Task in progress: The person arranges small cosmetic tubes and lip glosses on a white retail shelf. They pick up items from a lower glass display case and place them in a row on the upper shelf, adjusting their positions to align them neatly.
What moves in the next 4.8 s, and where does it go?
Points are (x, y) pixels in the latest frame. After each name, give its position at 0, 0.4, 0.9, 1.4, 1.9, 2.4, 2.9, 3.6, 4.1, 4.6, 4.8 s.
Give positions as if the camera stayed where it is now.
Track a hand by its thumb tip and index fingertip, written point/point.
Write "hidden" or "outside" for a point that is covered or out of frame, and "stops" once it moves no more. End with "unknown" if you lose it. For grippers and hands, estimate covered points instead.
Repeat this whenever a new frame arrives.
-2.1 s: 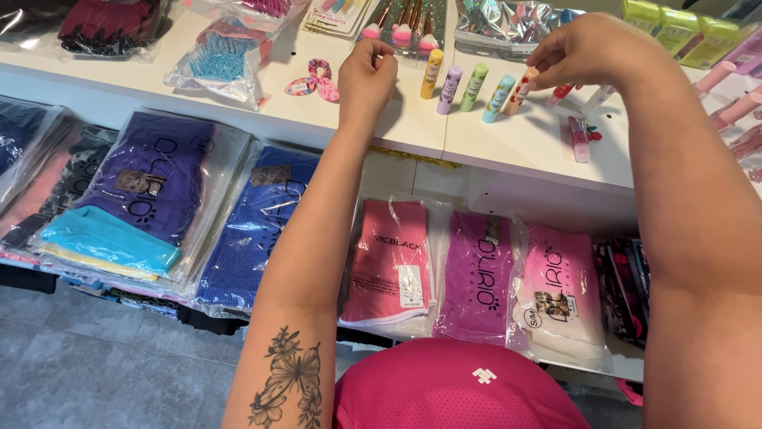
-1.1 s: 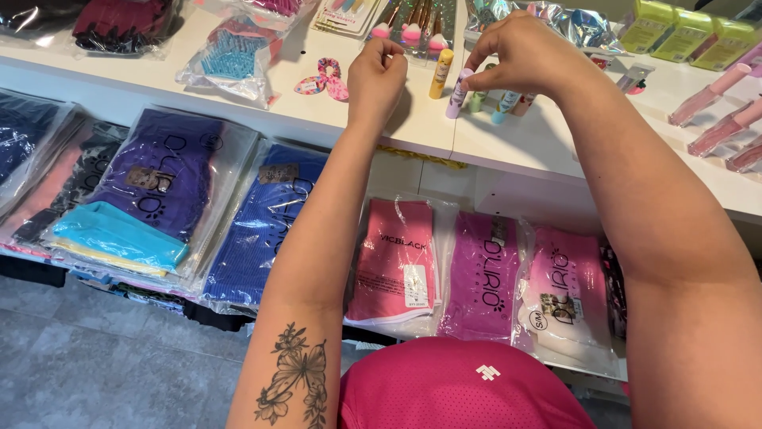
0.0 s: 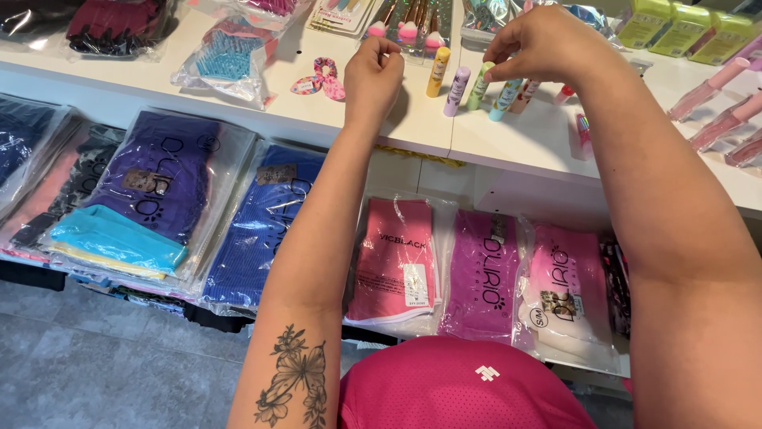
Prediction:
right hand: (488, 79)/(489, 66) (490, 74)/(491, 62) (495, 72)/(495, 56) (540, 74)/(536, 55) (455, 91)/(460, 71) (469, 90)/(474, 77) (515, 84)/(518, 65) (507, 75)/(517, 64) (489, 80)/(492, 64) (496, 79)/(495, 67) (496, 80)/(496, 68)

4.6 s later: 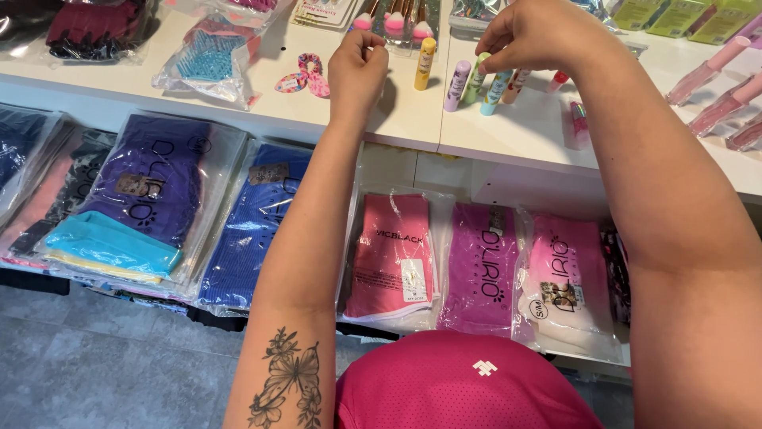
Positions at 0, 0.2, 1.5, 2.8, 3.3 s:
right hand: (484, 69)/(484, 57) (485, 70)/(485, 58) (519, 71)/(523, 65) (439, 65)/(439, 54) (443, 62)/(445, 53)

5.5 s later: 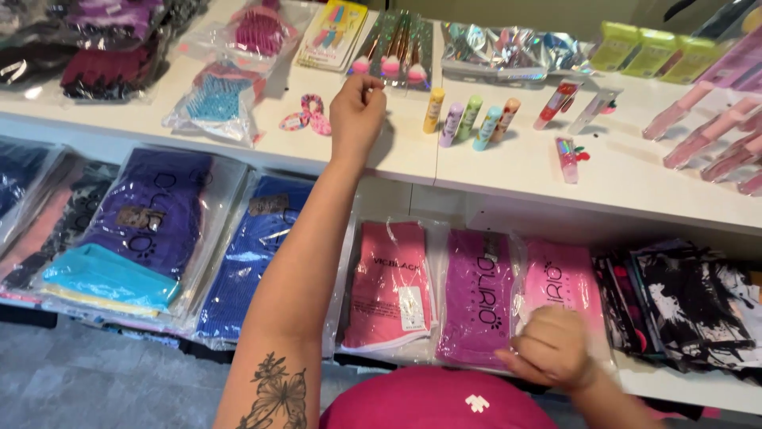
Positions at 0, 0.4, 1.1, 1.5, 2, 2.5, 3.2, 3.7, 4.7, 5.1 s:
teal lip balm tube: hidden hidden hidden hidden hidden hidden outside outside (394, 102) (397, 100)
left hand: (373, 94)/(382, 89) (381, 222)/(391, 217) outside unknown
right hand: (502, 354)/(522, 352) (532, 366)/(539, 390) outside outside outside outside outside outside/(484, 428) (491, 327)/(481, 322) (489, 328)/(480, 323)

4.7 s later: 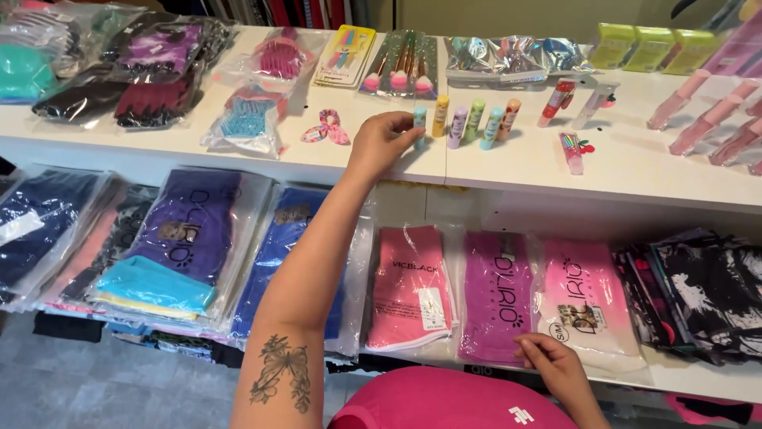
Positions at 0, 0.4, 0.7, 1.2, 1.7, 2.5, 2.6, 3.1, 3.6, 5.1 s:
pink patterned bow scrunchie: (327, 127) (327, 127) (327, 127) (327, 127) (327, 127) (327, 127) (327, 127) (327, 127) (327, 127) (348, 132)
left hand: (423, 131)/(417, 125) (424, 147)/(413, 138) (424, 147)/(412, 137) (421, 147)/(414, 139) (422, 146)/(413, 138) (380, 131)/(383, 111) (379, 131)/(383, 113) (377, 128)/(384, 116) (378, 130)/(385, 117) (358, 150)/(350, 130)
right hand: (526, 345)/(515, 340) (525, 345)/(515, 340) (508, 354)/(497, 348) (494, 368)/(485, 365) (494, 369)/(484, 365) (532, 242)/(536, 239) (513, 187)/(519, 176) (446, 118)/(459, 105) (448, 125)/(460, 112) (607, 288)/(607, 276)

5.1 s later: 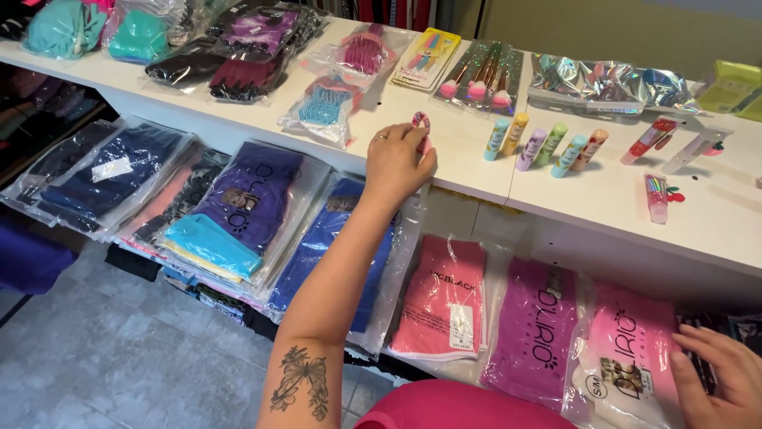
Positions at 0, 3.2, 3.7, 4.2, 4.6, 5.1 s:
bagged blue hairbrush: (323, 108) (331, 94) (325, 110) stops
left hand: (428, 151)/(424, 130) (350, 107)/(306, 66) (413, 112)/(411, 84) (416, 140)/(415, 135) (439, 181)/(446, 163) (464, 352)/(468, 350)

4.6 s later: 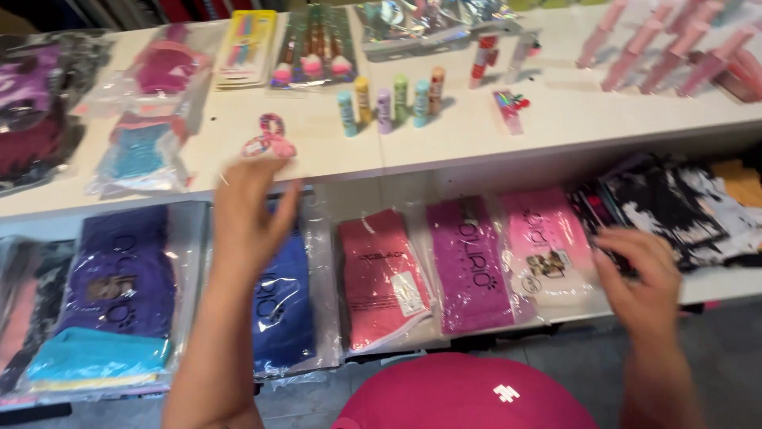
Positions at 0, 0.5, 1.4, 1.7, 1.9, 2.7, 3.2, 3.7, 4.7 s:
clear lip gloss tube with charm: (520, 55) (520, 55) (533, 60) stops
left hand: (298, 187)/(295, 165) (403, 333)/(407, 329) (390, 348)/(397, 341) (397, 345)/(403, 339) (397, 345)/(405, 339) (399, 346)/(405, 339) (397, 346)/(404, 340) (390, 347)/(397, 340) (614, 345)/(615, 345)
right hand: (597, 248)/(597, 242) (519, 112)/(539, 109) (536, 36)/(534, 39) (540, 37)/(534, 35) (540, 37)/(535, 34) (524, 135)/(518, 105) (517, 133)/(513, 113) (518, 137)/(516, 114) outside

